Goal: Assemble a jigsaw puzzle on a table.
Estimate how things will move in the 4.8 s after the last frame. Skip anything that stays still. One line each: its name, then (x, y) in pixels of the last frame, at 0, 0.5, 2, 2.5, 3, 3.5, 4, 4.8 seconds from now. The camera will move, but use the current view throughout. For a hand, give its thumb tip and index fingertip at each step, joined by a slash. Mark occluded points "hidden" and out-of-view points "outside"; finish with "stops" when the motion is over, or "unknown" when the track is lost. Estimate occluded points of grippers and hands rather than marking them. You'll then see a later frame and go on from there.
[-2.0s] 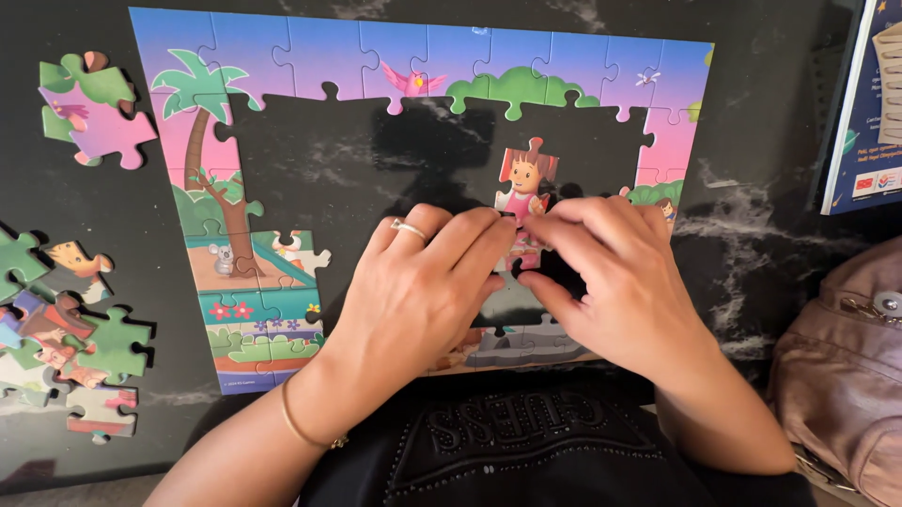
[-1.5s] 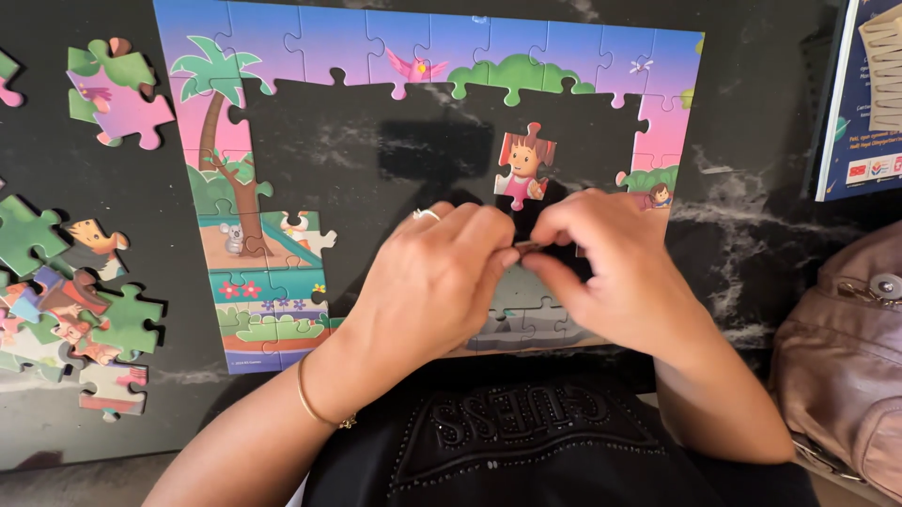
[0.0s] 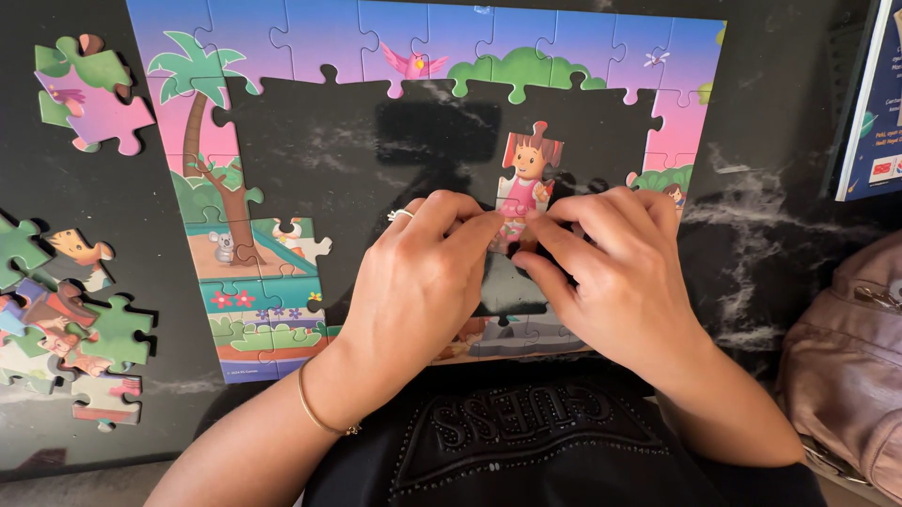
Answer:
puzzle piece with girl's face: (528, 168) (527, 172) (458, 166) stops
red and blue puzzle piece: (45, 310) (45, 310) (45, 310) (92, 350) (126, 309) (417, 184) (511, 192) (548, 220)
left hand: (475, 239)/(493, 218) (479, 251)/(495, 224) outside outside (46, 392)/outside (361, 258)/(355, 215) (487, 212)/(475, 203) (496, 270)/(533, 220)
right hand: (524, 261)/(528, 228) (537, 258)/(548, 206) (118, 401)/(49, 374) (92, 400)/outside (137, 395)/outside (465, 208)/(427, 157) (572, 193)/(553, 160) (591, 209)/(582, 179)

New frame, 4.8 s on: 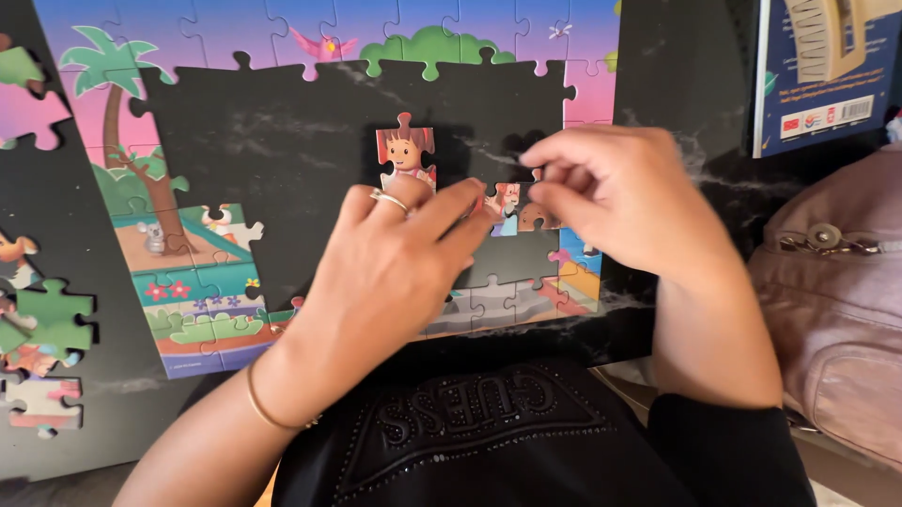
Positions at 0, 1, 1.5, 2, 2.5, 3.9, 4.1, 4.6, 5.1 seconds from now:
puzzle piece with girl's face: (404, 155) (404, 155) (404, 155) (404, 155) (404, 155) (386, 157) (380, 159) (393, 177) (393, 177)
puzzle piece with pink skirt: (476, 222) (476, 222) (476, 222) (476, 222) (476, 222) (400, 226) (393, 226) (311, 281) hidden
red and blue puzzle piece: (502, 208) (501, 212) (503, 254) (505, 280) (499, 260) (468, 209) (462, 209) (444, 231) hidden
left hand: (452, 254)/(481, 206) (463, 241)/(486, 202) (473, 262)/(491, 239) (498, 267)/(507, 263) (484, 259)/(493, 246) (376, 233)/(393, 196) (362, 223)/(373, 181) (218, 295)/(162, 200) outside
right hand: (538, 195)/(528, 168) (523, 210)/(531, 190) (546, 202)/(535, 179) (540, 203)/(532, 185) (536, 207)/(531, 182) (488, 237)/(487, 187) (484, 236)/(477, 186) (452, 263)/(438, 189) (163, 324)/(101, 267)

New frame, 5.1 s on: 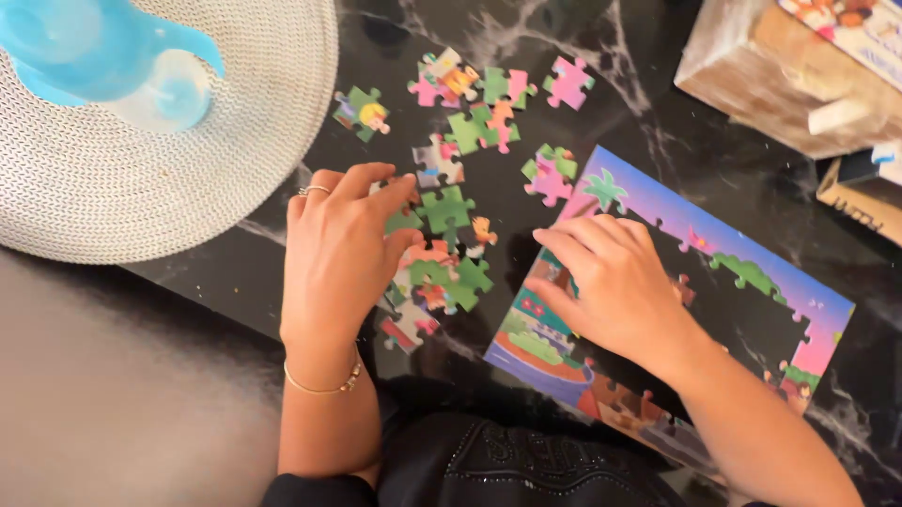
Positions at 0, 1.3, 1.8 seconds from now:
pink and green puzzle piece: (548, 179) hidden (484, 189)
left hand: (413, 238)/(409, 180) (369, 233)/(363, 184) (362, 231)/(347, 175)
right hand: (535, 286)/(540, 239) (427, 257)/(428, 198) (441, 270)/(427, 224)

